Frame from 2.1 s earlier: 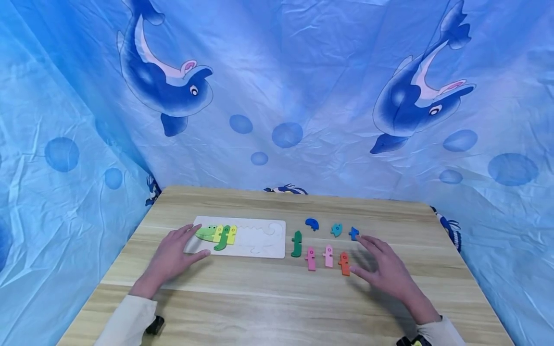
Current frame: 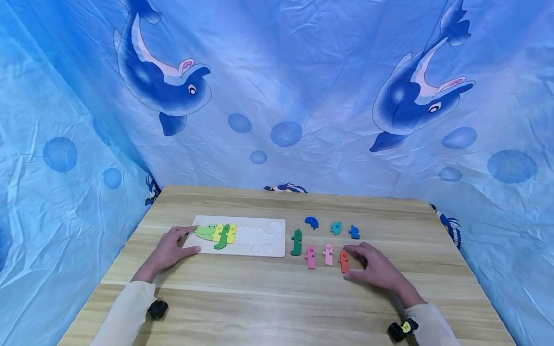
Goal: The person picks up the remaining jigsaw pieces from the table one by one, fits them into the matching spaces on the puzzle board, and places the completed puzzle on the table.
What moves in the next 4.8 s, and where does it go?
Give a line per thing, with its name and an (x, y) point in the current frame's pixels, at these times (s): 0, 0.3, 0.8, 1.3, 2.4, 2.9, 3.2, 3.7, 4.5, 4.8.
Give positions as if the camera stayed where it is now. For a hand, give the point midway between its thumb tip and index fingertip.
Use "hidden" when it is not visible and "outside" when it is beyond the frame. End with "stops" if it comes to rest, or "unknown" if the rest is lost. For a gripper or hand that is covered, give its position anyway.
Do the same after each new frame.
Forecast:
orange puzzle piece: (345, 261) (344, 262) (345, 260) (340, 251) (309, 227) (288, 222) (277, 221) (259, 220) (242, 226) (241, 230)
right hand: (340, 264) (339, 265) (339, 265) (335, 254) (303, 230) (282, 225) (272, 224) (253, 222) (235, 228) (233, 233)

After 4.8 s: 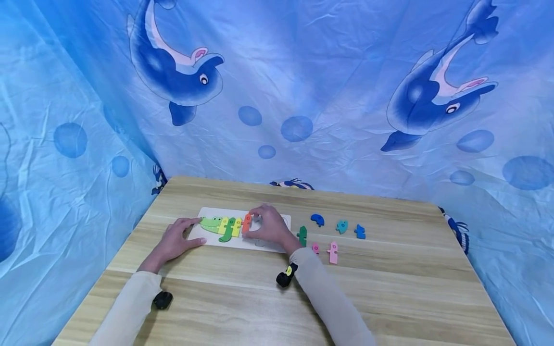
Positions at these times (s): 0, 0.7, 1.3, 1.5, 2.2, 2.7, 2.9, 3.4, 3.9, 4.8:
right hand: (239, 227) (237, 230) (237, 230) (237, 230) (242, 224) (265, 225) (276, 227) (308, 232) (327, 243) (330, 254)

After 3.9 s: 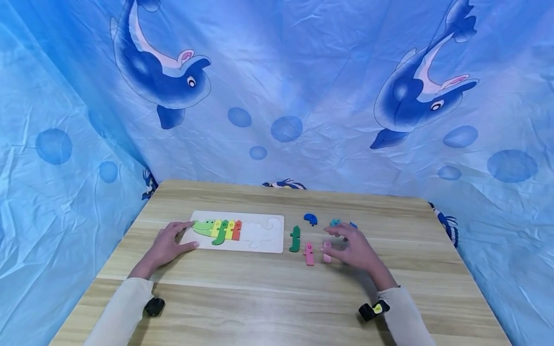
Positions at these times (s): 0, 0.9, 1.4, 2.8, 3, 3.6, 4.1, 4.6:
light pink puzzle piece: (326, 252) (326, 252) (327, 251) (328, 246) (324, 241) (307, 225) (289, 216) (273, 213)
right hand: (320, 242) (323, 253) (323, 254) (322, 249) (318, 244) (302, 228) (284, 219) (268, 216)

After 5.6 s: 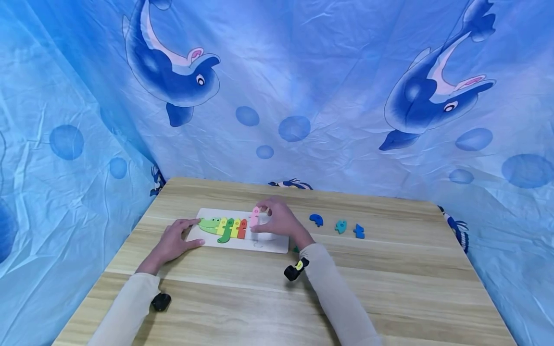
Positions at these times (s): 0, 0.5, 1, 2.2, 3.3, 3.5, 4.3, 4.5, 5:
light pink puzzle piece: (255, 217) (251, 224) (250, 227) stops
right hand: (247, 219) (243, 227) (242, 229) (242, 232) (267, 225) (281, 226) (309, 241) (310, 247) (310, 255)

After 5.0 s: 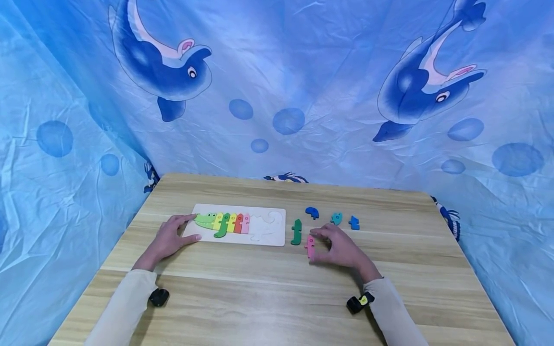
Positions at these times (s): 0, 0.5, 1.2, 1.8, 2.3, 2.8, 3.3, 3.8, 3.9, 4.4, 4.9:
dark pink puzzle piece: (311, 247) (311, 248) (311, 245) (305, 232) (293, 220) (278, 213) (266, 213) (258, 219) (256, 220) (253, 224) (253, 223)
right hand: (306, 248) (305, 250) (305, 248) (298, 235) (286, 224) (272, 216) (260, 214) (250, 219) (249, 221) stops

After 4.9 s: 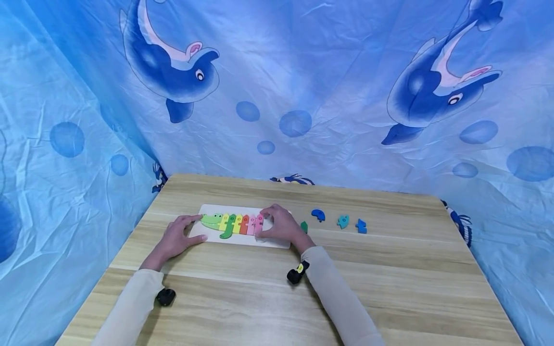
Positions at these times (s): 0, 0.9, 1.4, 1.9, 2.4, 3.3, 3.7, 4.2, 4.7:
right hand: (251, 226) (251, 227) (251, 228) (255, 221) (275, 214) (299, 227) (298, 232) stops

